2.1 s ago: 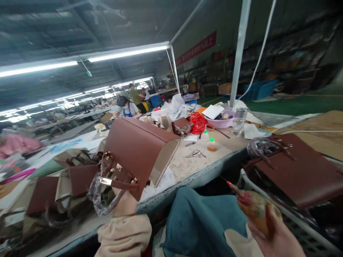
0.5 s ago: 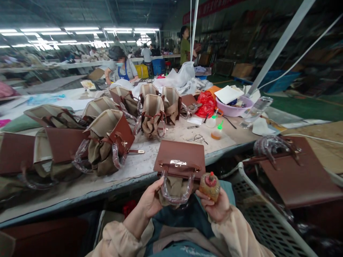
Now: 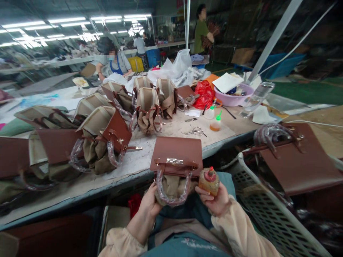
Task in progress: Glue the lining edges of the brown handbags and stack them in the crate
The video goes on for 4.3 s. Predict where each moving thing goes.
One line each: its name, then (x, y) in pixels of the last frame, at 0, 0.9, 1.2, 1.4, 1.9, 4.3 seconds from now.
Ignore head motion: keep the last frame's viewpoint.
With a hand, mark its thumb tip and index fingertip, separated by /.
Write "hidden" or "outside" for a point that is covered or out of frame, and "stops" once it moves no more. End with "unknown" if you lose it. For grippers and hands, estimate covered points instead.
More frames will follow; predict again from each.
glue bottle with red nozzle: (209, 181) (205, 181) (205, 181) (203, 183) (199, 187) (236, 209)
right hand: (209, 179)/(206, 179) (209, 173)/(202, 177) (206, 174)/(201, 179) (203, 175)/(199, 181) (202, 175)/(193, 181) (238, 205)/(241, 204)

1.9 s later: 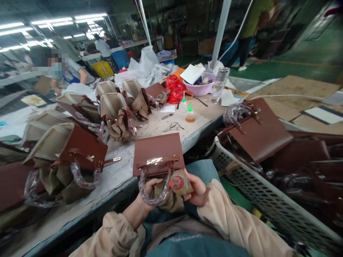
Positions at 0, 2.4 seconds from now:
glue bottle with red nozzle: (181, 183) (214, 194)
right hand: (181, 170)/(174, 178) (215, 189)/(218, 187)

